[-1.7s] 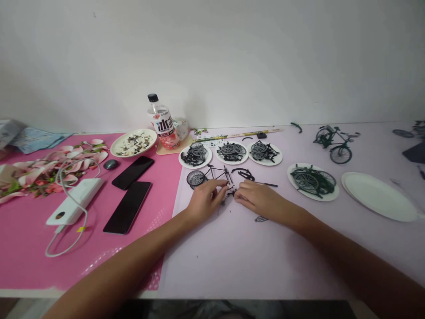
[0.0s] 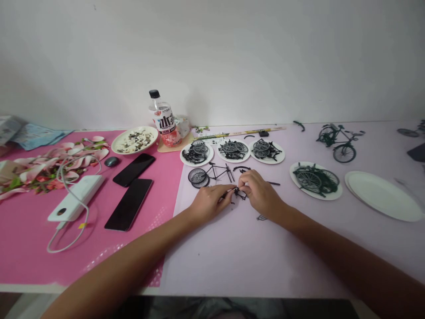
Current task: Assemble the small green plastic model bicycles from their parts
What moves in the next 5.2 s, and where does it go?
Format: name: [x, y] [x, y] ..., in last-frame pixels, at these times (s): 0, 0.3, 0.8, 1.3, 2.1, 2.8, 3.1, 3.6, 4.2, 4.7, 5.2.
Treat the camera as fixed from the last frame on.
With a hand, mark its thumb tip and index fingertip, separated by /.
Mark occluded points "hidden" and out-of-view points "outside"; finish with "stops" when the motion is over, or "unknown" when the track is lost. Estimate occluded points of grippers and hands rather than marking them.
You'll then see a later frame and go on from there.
small black-handled screwdriver: [270, 183] [270, 183] [270, 183] [270, 183] [270, 183] [270, 183] [270, 183] [270, 183] [265, 180] [259, 168] [250, 177]
left hand: [231, 193]/[237, 188] [231, 192]/[235, 187] [246, 195]/[241, 198] [244, 195]/[242, 195] [241, 195]/[243, 195] [239, 194]/[244, 191] [241, 194]/[245, 193] [242, 194]/[241, 192] [241, 193]/[238, 193] [240, 190]/[236, 191] [236, 184]/[231, 185]
right hand: [241, 185]/[240, 190] [240, 185]/[240, 189] [246, 187]/[244, 189] [242, 187]/[241, 191] [242, 186]/[240, 191] [239, 184]/[239, 187] [240, 185]/[239, 188] [241, 185]/[239, 191] [272, 182]/[274, 184] [260, 167]/[254, 172] [251, 176]/[246, 181]

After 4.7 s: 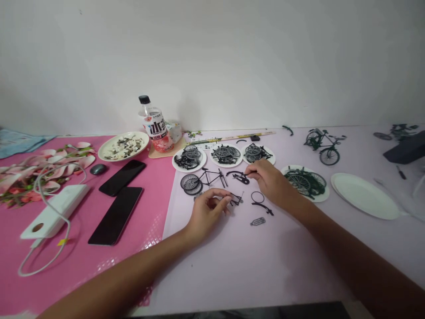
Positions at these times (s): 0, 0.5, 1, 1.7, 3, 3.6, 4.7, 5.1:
small black-handled screwdriver: [251, 174] [242, 183] [236, 185] [263, 213] [241, 185] [237, 186] [245, 191] [238, 190]
left hand: [233, 197]/[229, 197] [229, 190]/[224, 191] [228, 191]/[223, 190] [227, 190]/[223, 190] [229, 191]/[224, 191] [228, 191]/[224, 192] [230, 197]/[229, 195] [229, 194]/[228, 191]
right hand: [252, 172]/[247, 177] [244, 182]/[239, 187] [239, 184]/[235, 187] [257, 208]/[263, 212] [234, 186]/[236, 185] [233, 186]/[234, 186] [234, 190]/[240, 200] [238, 186]/[238, 196]

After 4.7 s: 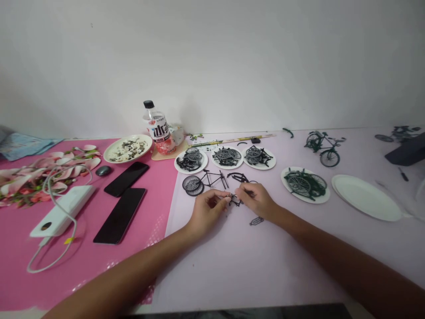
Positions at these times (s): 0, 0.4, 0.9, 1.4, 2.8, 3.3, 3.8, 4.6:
small black-handled screwdriver: [246, 191] [239, 190] [243, 202] [245, 205] [237, 191] [237, 191] [236, 191] [241, 194]
left hand: [231, 198]/[230, 196] [230, 194]/[229, 191] [226, 193]/[227, 191] [227, 190]/[224, 192] [232, 195]/[224, 200] [232, 197]/[225, 202] [233, 199]/[230, 203] [236, 200]/[232, 203]
right hand: [235, 191]/[241, 201] [239, 187]/[239, 197] [239, 203]/[235, 206] [239, 206]/[238, 211] [236, 185]/[237, 190] [235, 185]/[236, 189] [236, 185]/[236, 189] [236, 194]/[228, 196]

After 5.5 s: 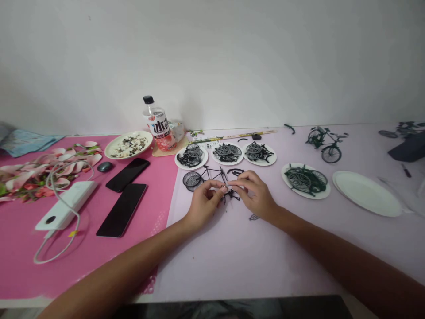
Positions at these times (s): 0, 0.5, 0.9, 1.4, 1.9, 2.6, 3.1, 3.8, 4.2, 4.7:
small dark forked bicycle part: [230, 194] [231, 195] [231, 195] [231, 195] [232, 195] [233, 197] [228, 197] [222, 199] [230, 194] [230, 194]
small black-handled screwdriver: [239, 187] [239, 188] [240, 186] [239, 187] [241, 187] [242, 189] [237, 191] [236, 197] [237, 192] [237, 190]
left hand: [229, 187]/[224, 189] [230, 188]/[224, 190] [231, 190]/[227, 192] [230, 190]/[226, 192] [231, 192]/[228, 194] [232, 192]/[229, 192] [231, 190]/[221, 179] [229, 186]/[216, 178] [207, 171]/[200, 169] [213, 177]/[207, 172]
right hand: [235, 186]/[227, 184] [233, 188]/[226, 186] [236, 190]/[235, 188] [233, 189]/[237, 191] [235, 189]/[237, 192] [235, 188]/[241, 197] [236, 188]/[241, 200] [229, 198]/[227, 198] [232, 194]/[230, 194] [231, 194]/[230, 193]

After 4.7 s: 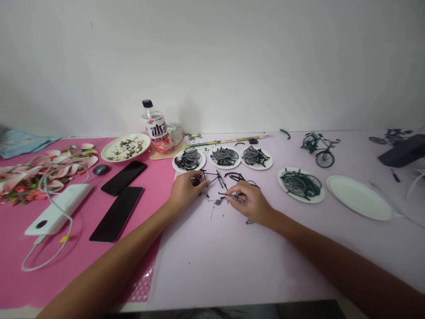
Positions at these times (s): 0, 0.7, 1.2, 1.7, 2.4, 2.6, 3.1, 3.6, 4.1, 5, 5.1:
left hand: [211, 181]/[204, 175] [210, 174]/[204, 179] [214, 179]/[210, 181] [224, 190]/[217, 182] [224, 192]/[218, 185] stops
right hand: [228, 198]/[227, 197] [229, 196]/[228, 194] [231, 193]/[230, 191] [229, 189]/[231, 189] [229, 191]/[232, 191] [229, 191]/[232, 191] [228, 192]/[231, 192] [226, 194]/[229, 194] stops

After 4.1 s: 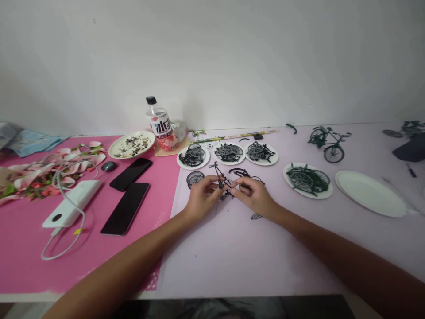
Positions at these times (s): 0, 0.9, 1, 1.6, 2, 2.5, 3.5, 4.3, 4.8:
right hand: [231, 190]/[233, 190] [231, 192]/[232, 192] [231, 192]/[232, 192] [238, 185]/[232, 185] [241, 185]/[232, 179] [240, 187]/[236, 186] [238, 187]/[233, 184] [238, 185]/[242, 195] [236, 187]/[237, 188]

